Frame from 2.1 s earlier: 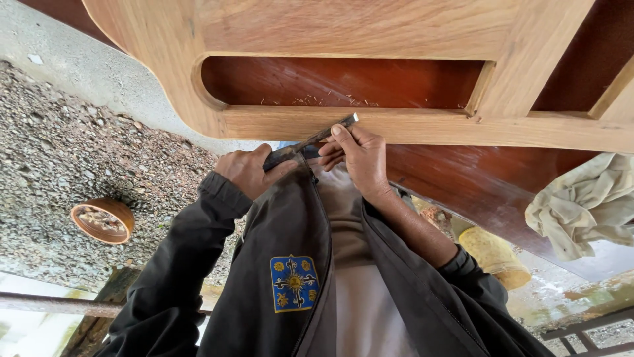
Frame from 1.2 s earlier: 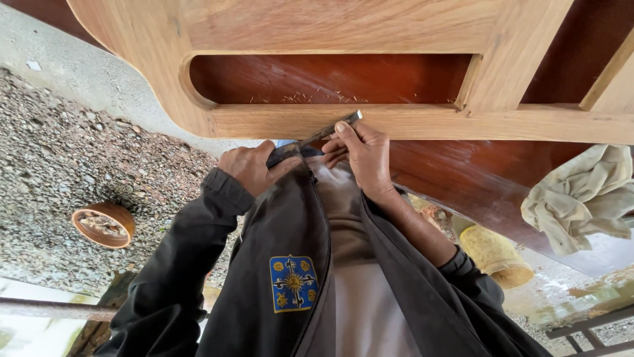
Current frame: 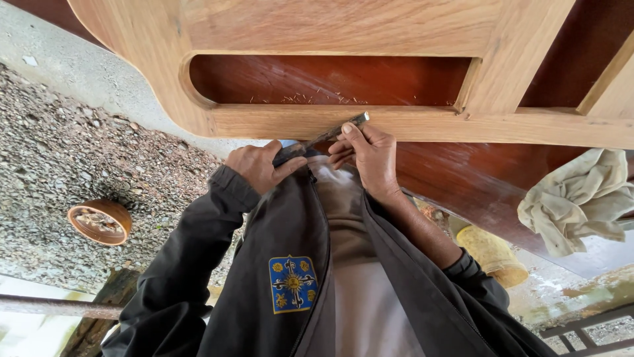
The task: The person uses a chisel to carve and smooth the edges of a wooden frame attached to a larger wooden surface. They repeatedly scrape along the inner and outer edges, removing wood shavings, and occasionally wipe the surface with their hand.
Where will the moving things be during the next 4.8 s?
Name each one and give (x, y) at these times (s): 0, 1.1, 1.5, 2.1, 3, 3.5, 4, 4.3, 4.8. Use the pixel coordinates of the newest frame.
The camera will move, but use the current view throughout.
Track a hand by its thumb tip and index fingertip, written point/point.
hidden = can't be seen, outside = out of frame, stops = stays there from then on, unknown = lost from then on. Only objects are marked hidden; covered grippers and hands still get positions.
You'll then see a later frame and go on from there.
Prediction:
metal chisel with dark handle: (310, 144) (192, 158) (187, 162) (179, 157) (190, 152) (193, 151) (196, 149) (205, 147) (215, 145)
left hand: (303, 161)/(275, 155) (201, 180)/(186, 188) (187, 182)/(170, 190) (184, 174)/(164, 179) (191, 171)/(172, 171) (194, 171)/(174, 171) (195, 170)/(174, 168) (203, 166)/(182, 164) (212, 165)/(189, 162)
right hand: (344, 125)/(340, 137) (276, 144)/(278, 116) (207, 149)/(211, 159) (200, 129)/(204, 141) (216, 127)/(218, 138) (218, 126)/(219, 139) (223, 125)/(223, 137) (232, 125)/(231, 137) (244, 122)/(243, 134)

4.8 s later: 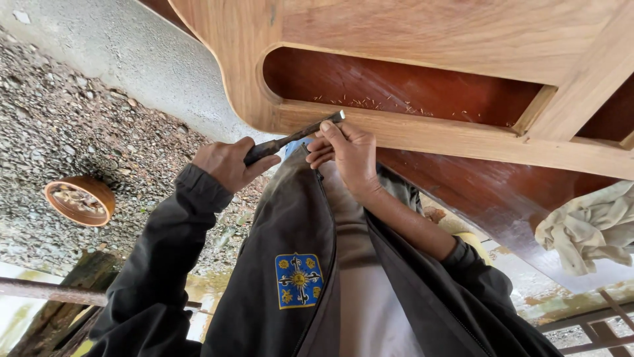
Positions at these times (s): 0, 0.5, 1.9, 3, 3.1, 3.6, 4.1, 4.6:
metal chisel with dark handle: (283, 142) (235, 134) (236, 143) (252, 140) (260, 144) (393, 130) (360, 160) (366, 153)
left hand: (275, 162)/(246, 156) (236, 159)/(215, 167) (233, 164)/(207, 161) (245, 154)/(222, 152) (251, 164)/(228, 161) (310, 117)/(212, 98) (318, 139)/(311, 136) (343, 128)/(345, 146)
right hand: (323, 123)/(317, 134) (310, 147)/(320, 113) (265, 124)/(262, 137) (279, 127)/(276, 141) (279, 137)/(271, 145) (393, 126)/(378, 112) (365, 178)/(357, 149) (371, 170)/(362, 145)

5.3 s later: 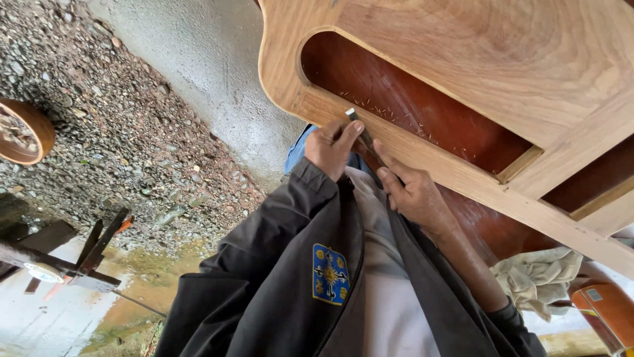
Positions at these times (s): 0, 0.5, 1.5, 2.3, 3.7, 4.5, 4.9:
metal chisel with dark handle: (377, 158) (377, 155) (368, 151) (352, 142) (339, 138) (349, 144) (341, 142)
left hand: (360, 125)/(357, 141) (359, 121)/(360, 137) (345, 115)/(347, 133) (332, 106)/(334, 127) (323, 100)/(324, 120) (316, 110)/(255, 65) (319, 111)/(254, 66)
right hand: (382, 172)/(375, 146) (382, 169)/(375, 146) (372, 166)/(361, 143) (360, 157)/(349, 134) (342, 150)/(332, 124) (351, 161)/(345, 130) (344, 160)/(340, 130)

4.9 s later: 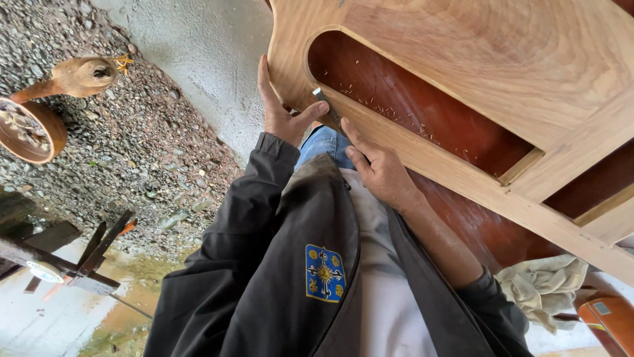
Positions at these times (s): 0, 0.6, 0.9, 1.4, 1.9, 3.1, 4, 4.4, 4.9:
metal chisel with dark handle: (346, 134) (334, 130) (330, 125) (336, 134) (326, 128) (371, 156) (362, 148) (361, 139) (479, 227)
left hand: (325, 103)/(264, 58) (318, 98)/(270, 59) (313, 90)/(269, 60) (318, 101)/(269, 63) (309, 93)/(268, 62) (337, 108)/(261, 74) (335, 108)/(264, 75) (319, 87)/(261, 64) (414, 160)/(419, 135)
right hand: (348, 151)/(344, 122) (336, 147)/(336, 118) (330, 142)/(331, 111) (337, 152)/(336, 121) (325, 144)/(327, 116) (377, 170)/(370, 142) (371, 165)/(362, 137) (369, 157)/(361, 132) (475, 241)/(483, 216)

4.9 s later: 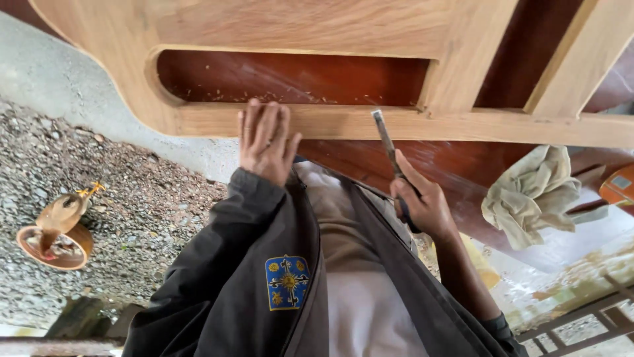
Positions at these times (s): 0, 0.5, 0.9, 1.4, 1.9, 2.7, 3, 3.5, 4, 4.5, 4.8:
metal chisel with dark handle: (395, 167) (450, 171) (451, 159) (444, 154) (449, 154) (433, 150) (436, 150) (411, 148) (392, 145) (382, 143) (379, 143)
left hand: (301, 132)/(287, 108) (418, 152)/(424, 131) (430, 126)/(428, 138) (419, 124)/(419, 137) (421, 124)/(422, 137) (404, 121)/(406, 135) (406, 121)/(408, 136) (380, 120)/(381, 133) (361, 118)/(364, 132) (348, 117)/(352, 129) (347, 118)/(350, 131)
right hand: (397, 183)/(394, 155) (452, 185)/(448, 160) (457, 171)/(448, 149) (453, 168)/(442, 146) (457, 166)/(445, 145) (444, 162)/(431, 141) (447, 164)/(433, 144) (421, 159)/(407, 140) (401, 154)/(387, 136) (390, 152)/(375, 134) (389, 153)/(375, 135)

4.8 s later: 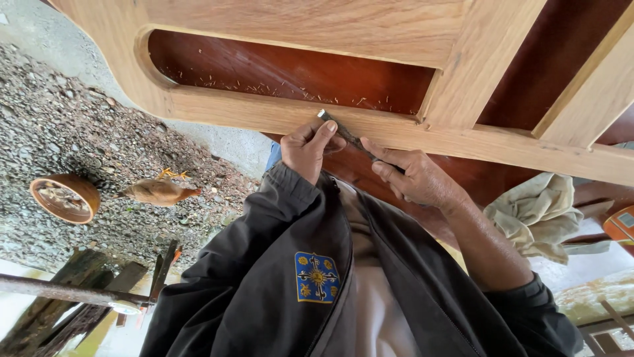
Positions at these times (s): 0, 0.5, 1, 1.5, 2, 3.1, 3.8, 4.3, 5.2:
metal chisel with dark handle: (369, 153) (366, 152) (335, 152) (467, 178) (456, 190) (489, 108) (467, 95) (474, 95) (476, 97)
left hand: (339, 122)/(341, 136) (338, 121)/(338, 132) (306, 125)/(309, 138) (364, 155)/(350, 113) (404, 164)/(419, 143) (450, 123)/(447, 113) (442, 108)/(431, 96) (439, 111)/(428, 104) (443, 111)/(425, 107)
right hand: (377, 164)/(366, 144) (374, 164)/(363, 143) (356, 168)/(344, 147) (463, 196)/(477, 167) (452, 204)/(463, 179) (538, 46)/(526, 76) (496, 39)/(492, 67) (515, 37)/(506, 68) (525, 38)/(523, 74)

